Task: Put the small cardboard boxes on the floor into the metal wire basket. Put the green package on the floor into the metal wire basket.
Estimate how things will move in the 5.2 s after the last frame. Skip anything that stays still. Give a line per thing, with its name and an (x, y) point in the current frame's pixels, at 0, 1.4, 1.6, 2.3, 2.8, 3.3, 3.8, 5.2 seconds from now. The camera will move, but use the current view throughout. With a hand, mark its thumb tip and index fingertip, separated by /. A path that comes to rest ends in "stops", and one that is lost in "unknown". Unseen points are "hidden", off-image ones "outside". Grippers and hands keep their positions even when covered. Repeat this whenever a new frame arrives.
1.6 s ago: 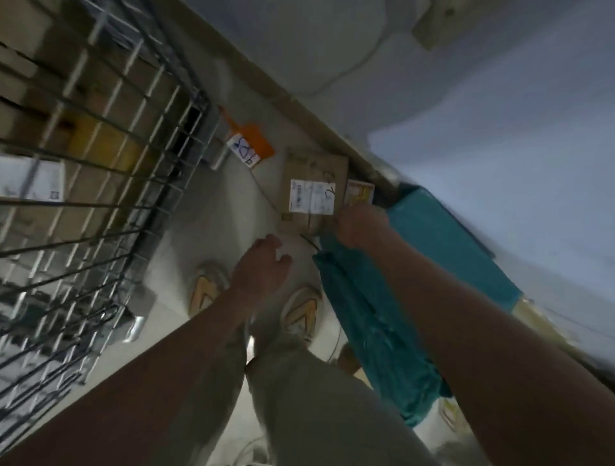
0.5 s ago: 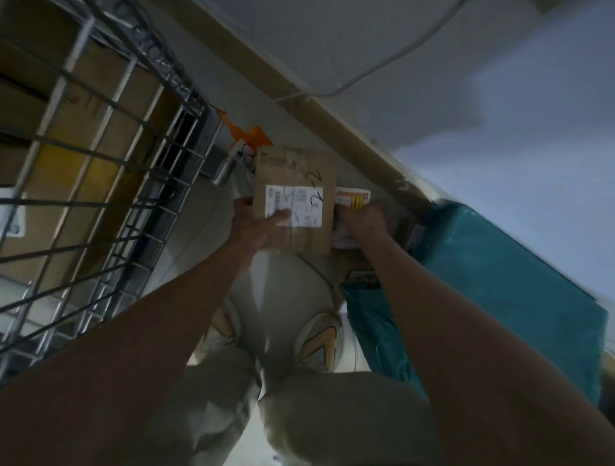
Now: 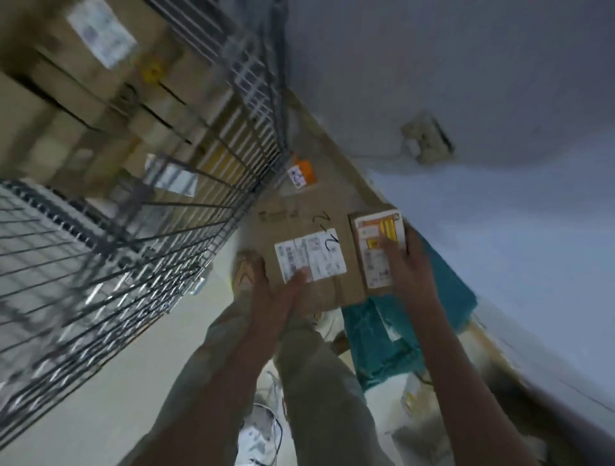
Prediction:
flat cardboard box with white label marked 2-2: (307, 252) (53, 248) (88, 236) (143, 217) (120, 212) (126, 211) stops
small box with white and orange label: (380, 250) (93, 179) (125, 177) (131, 167) (134, 161) stops
green plastic package: (448, 283) (448, 283) (448, 283) (448, 283) (448, 283) (448, 283) (448, 283) (442, 391)
left hand: (307, 269)/(278, 252) (12, 259)/(28, 279) (60, 251)/(69, 257) (123, 236)/(126, 232) (85, 224)/(90, 231) outside (325, 316)/(323, 274) (393, 322)/(374, 299)
right hand: (382, 234)/(385, 228) (46, 162)/(79, 175) (100, 167)/(124, 181) unknown

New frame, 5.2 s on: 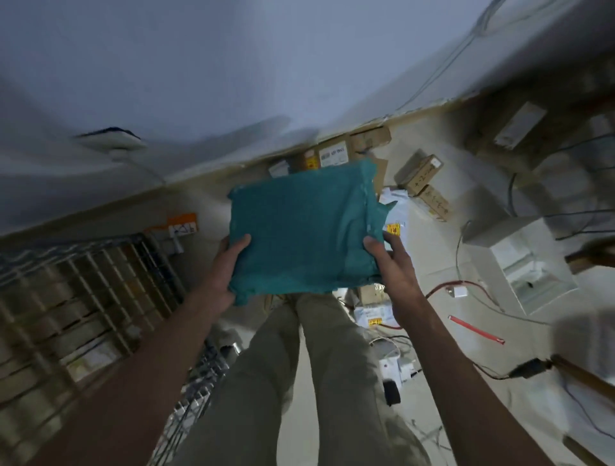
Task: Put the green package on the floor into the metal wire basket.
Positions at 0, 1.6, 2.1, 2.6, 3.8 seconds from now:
green plastic package: (306, 231) hidden outside outside outside

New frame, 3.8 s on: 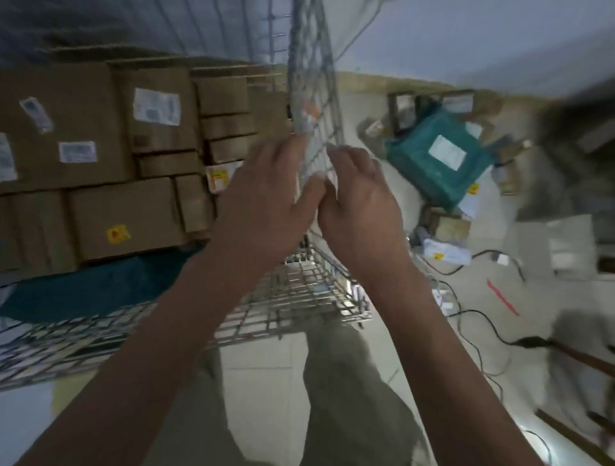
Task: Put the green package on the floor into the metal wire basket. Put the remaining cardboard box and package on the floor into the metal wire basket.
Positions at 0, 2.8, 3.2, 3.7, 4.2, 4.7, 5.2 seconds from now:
green plastic package with white label: (441, 157) hidden (228, 280) (228, 275) (214, 263) stops

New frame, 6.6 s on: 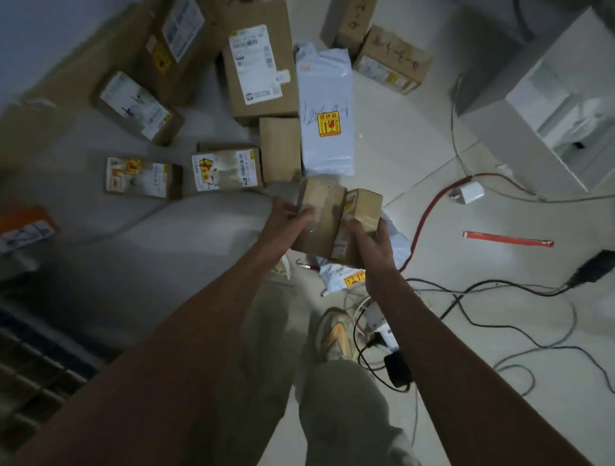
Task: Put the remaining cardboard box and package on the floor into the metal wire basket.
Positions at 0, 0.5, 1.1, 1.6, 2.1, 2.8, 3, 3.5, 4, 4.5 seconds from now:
small cardboard box with yellow fragile sticker: (319, 216) hidden hidden hidden outside outside outside outside outside outside
small taped cardboard box: (357, 227) hidden hidden hidden outside outside outside outside outside outside

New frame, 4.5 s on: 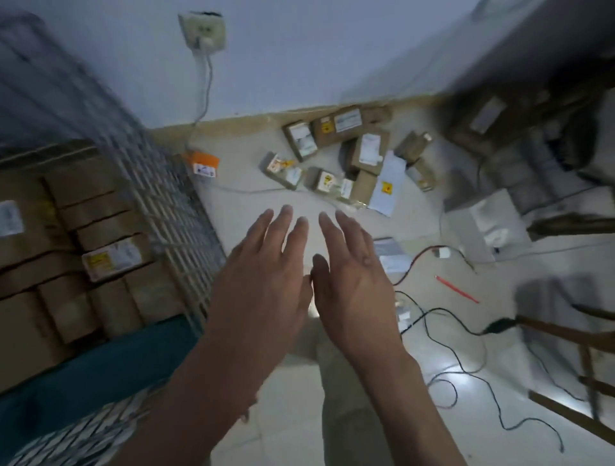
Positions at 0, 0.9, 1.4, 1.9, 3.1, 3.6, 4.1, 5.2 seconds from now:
small cardboard box with white barcode labels: (333, 185) (333, 185) (337, 187) (333, 176) (377, 216) (230, 371) outside (43, 309)
small plain cardboard box: (362, 188) (362, 188) (363, 185) (357, 188) (405, 201) (333, 254) (108, 359) (138, 285)
left hand: (306, 272)/(298, 219) (354, 217)/(350, 192) (330, 197)/(338, 173) (331, 192)/(325, 170) (404, 208)/(359, 213) (295, 356)/(188, 342) outside (81, 304)/(38, 320)
right hand: (322, 257)/(328, 214) (395, 213)/(401, 203) (364, 179)/(374, 182) (354, 178)/(371, 181) (432, 181)/(433, 167) (355, 259)/(344, 224) (11, 402)/(48, 346) (111, 285)/(118, 277)

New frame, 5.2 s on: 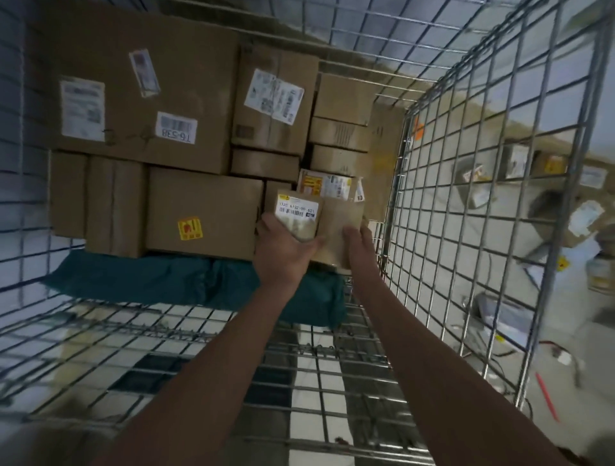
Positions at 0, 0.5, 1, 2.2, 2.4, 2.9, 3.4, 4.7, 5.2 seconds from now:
small cardboard box with white barcode labels: (295, 219) (307, 229) (305, 221) (342, 158) (347, 165) (346, 164) outside hidden hidden
small plain cardboard box: (338, 232) (341, 240) (359, 233) (382, 181) (382, 184) (380, 188) (380, 188) hidden hidden
small box with white label and yellow sticker: (474, 184) (474, 184) (474, 184) (474, 184) (474, 184) (474, 184) hidden (476, 188) (445, 194)
small box with hand-marked white label: (514, 161) (514, 161) (514, 161) (514, 161) (514, 161) (514, 161) (514, 161) (514, 161) (523, 183)
left hand: (331, 237)/(281, 224) (322, 242)/(277, 217) (324, 228)/(290, 214) (353, 179)/(331, 168) (359, 171)/(343, 176) (364, 184)/(345, 160) outside (518, 195)/(515, 189) (469, 208)/(472, 181)
right hand: (347, 229)/(348, 222) (348, 232)/(358, 218) (375, 226)/(387, 222) (378, 177)/(383, 172) (365, 179)/(359, 168) (376, 185)/(370, 177) outside (557, 189)/(567, 178) (509, 197)/(530, 180)

